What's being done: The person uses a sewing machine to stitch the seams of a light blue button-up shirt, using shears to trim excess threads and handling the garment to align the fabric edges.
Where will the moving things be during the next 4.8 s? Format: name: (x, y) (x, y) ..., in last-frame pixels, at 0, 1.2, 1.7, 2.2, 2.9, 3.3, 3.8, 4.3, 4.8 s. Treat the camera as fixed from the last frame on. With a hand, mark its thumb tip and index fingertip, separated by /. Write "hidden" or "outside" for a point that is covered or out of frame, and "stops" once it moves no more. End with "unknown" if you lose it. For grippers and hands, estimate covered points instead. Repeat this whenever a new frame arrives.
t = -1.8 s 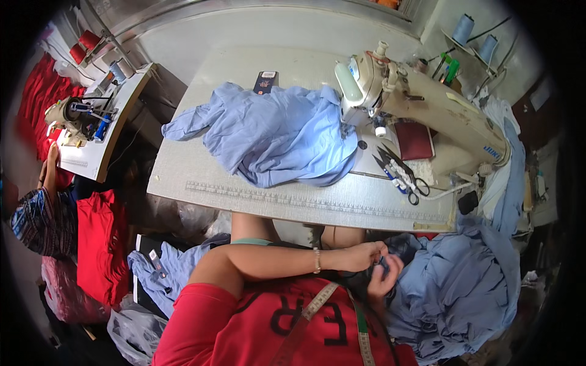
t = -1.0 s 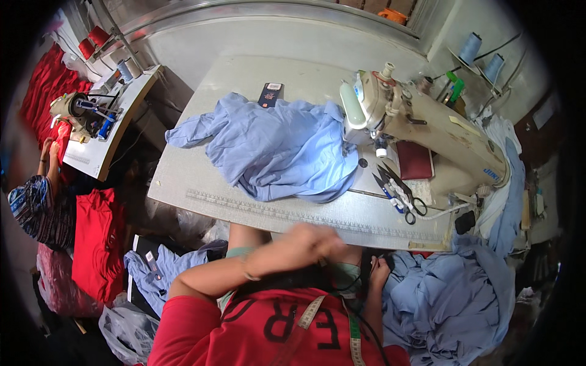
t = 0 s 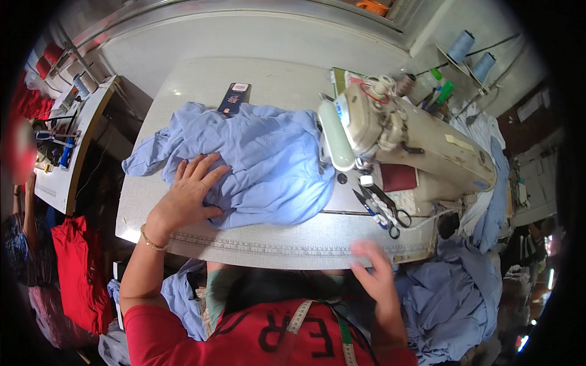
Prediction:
light blue button-up shirt: (247, 162) (245, 159) (245, 165) (240, 166) (236, 154) stops
left hand: (217, 216)/(228, 170) (296, 213)/(286, 205) (292, 226)/(283, 218) (304, 215)/(315, 203) (257, 186)/(261, 175) (313, 231)/(313, 216) (312, 222)/(312, 217) (315, 224)/(307, 206) (316, 230)/(318, 203)
right hand: (352, 265)/(353, 248) (326, 202)/(323, 193) (327, 210)/(326, 206) (328, 211)/(326, 205) (331, 214)/(328, 210) stops

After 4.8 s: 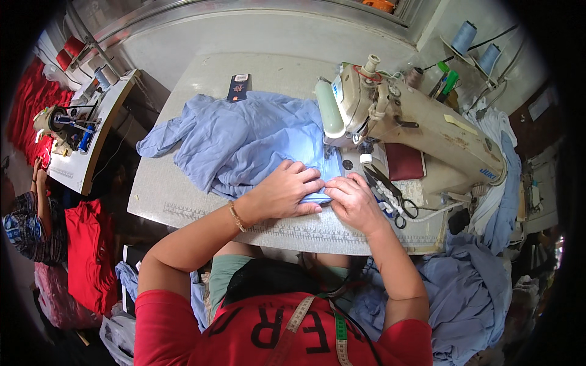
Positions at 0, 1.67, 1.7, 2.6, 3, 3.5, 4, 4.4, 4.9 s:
left hand: (318, 212)/(321, 186) (321, 199)/(324, 170) (321, 199)/(323, 170) (294, 201)/(293, 192) (307, 195)/(297, 187) (323, 193)/(317, 169) (317, 207)/(318, 184) stops
right hand: (333, 200)/(329, 192) (333, 198)/(328, 185) (333, 198)/(329, 184) (332, 191)/(328, 177) (332, 193)/(327, 182) stops

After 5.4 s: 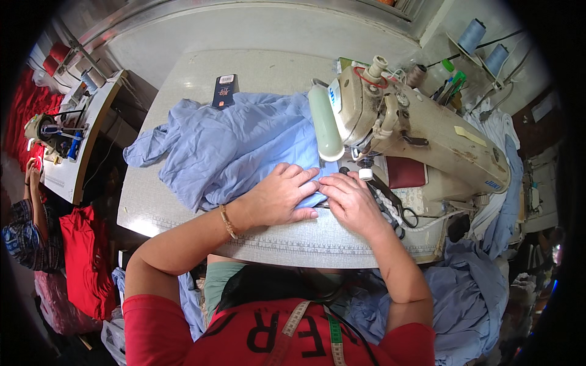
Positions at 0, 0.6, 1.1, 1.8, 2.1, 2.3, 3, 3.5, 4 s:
left hand: (315, 217)/(317, 184) (312, 210)/(314, 182) (298, 214)/(290, 205) (314, 209)/(316, 184) (313, 214)/(315, 186) (309, 216)/(308, 194) (304, 175)/(313, 169) (302, 186)/(306, 178) (299, 190)/(304, 181)
right hand: (331, 200)/(323, 188) (331, 193)/(325, 184) (329, 199)/(323, 189) (330, 200)/(324, 188) (332, 197)/(328, 188) (333, 195)/(331, 188) (330, 185)/(330, 177) (334, 193)/(336, 187) (324, 199)/(327, 188)

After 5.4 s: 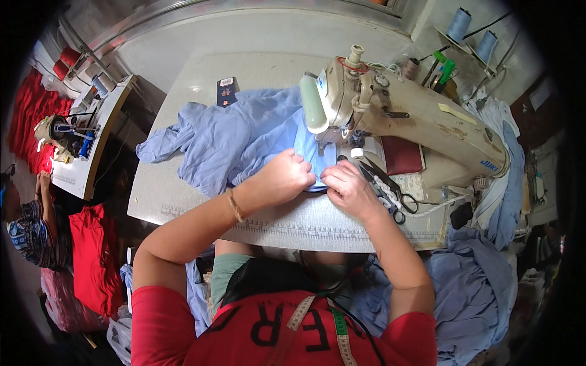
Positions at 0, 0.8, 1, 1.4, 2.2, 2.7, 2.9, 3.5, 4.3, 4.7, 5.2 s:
left hand: (301, 186)/(302, 182) (310, 209)/(315, 179) (311, 205)/(315, 175) (316, 199)/(318, 167) (316, 194)/(318, 164) (316, 193)/(318, 165) (315, 192)/(318, 166) (317, 188)/(318, 162) (317, 185)/(317, 162) stops
right hand: (329, 186)/(325, 182) (328, 190)/(321, 176) (331, 191)/(322, 176) (332, 189)/(323, 173) (331, 185)/(323, 173) (332, 182)/(324, 170) (332, 182)/(324, 170) (333, 178)/(324, 165) (333, 175)/(325, 164) (335, 175)/(326, 161) (441, 200)/(454, 186)

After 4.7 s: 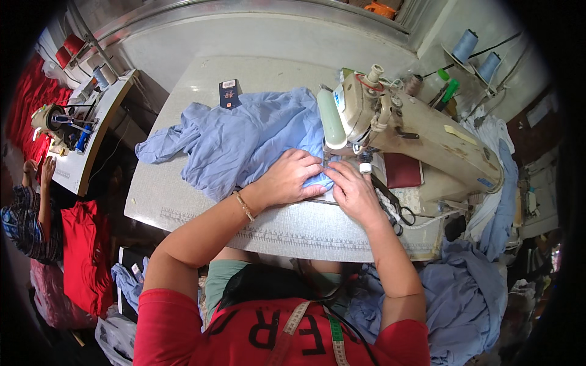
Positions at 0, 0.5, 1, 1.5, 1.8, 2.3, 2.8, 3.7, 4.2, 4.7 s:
light blue button-up shirt: (249, 140) (251, 140) (249, 139) (244, 141) (254, 138) (228, 130) (217, 134) (217, 136) stops
blue and white thread snips: (387, 207) (387, 207) (387, 207) (387, 207) (387, 207) (387, 207) (373, 201) (316, 187) (304, 186) (304, 196)
left hand: (321, 193)/(320, 170) (322, 192)/(320, 171) (320, 190)/(319, 169) (317, 194)/(316, 169) (320, 190)/(326, 170) (261, 161)/(278, 148) (288, 160)/(291, 154) (295, 139)/(293, 174) (296, 144)/(300, 173) (307, 162)/(306, 181)
right hand: (336, 185)/(328, 171) (436, 212)/(449, 199) (463, 202)/(473, 195) (499, 171)/(494, 165) (512, 172)/(505, 169) (504, 187)/(505, 186) (375, 204)/(375, 193) (304, 191)/(308, 192) (296, 183)/(306, 192) (293, 189)/(301, 201)

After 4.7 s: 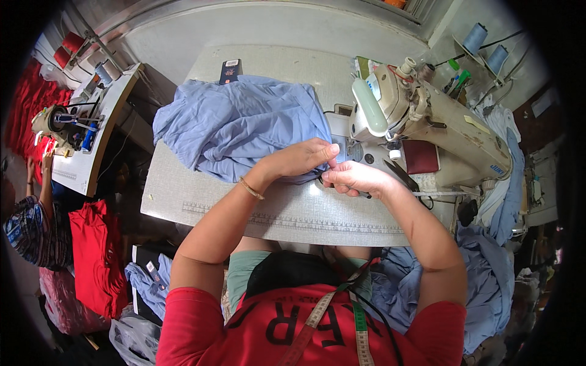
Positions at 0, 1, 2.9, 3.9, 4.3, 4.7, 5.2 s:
light blue button-up shirt: (240, 126) (238, 126) (278, 165) stops
blue and white thread snips: (341, 182) (353, 183) (389, 203) stops
left hand: (337, 149)/(332, 168) (298, 165)/(302, 160) (264, 199)/(268, 174) (253, 211)/(257, 194) (264, 200)/(264, 190) (265, 215)/(270, 209) (265, 213)/(269, 206)
right hand: (320, 176)/(328, 188) (334, 185)/(344, 180) (343, 194)/(343, 170) (343, 186)/(340, 179) (341, 195)/(340, 184) (291, 207)/(287, 197) (291, 210)/(286, 191)

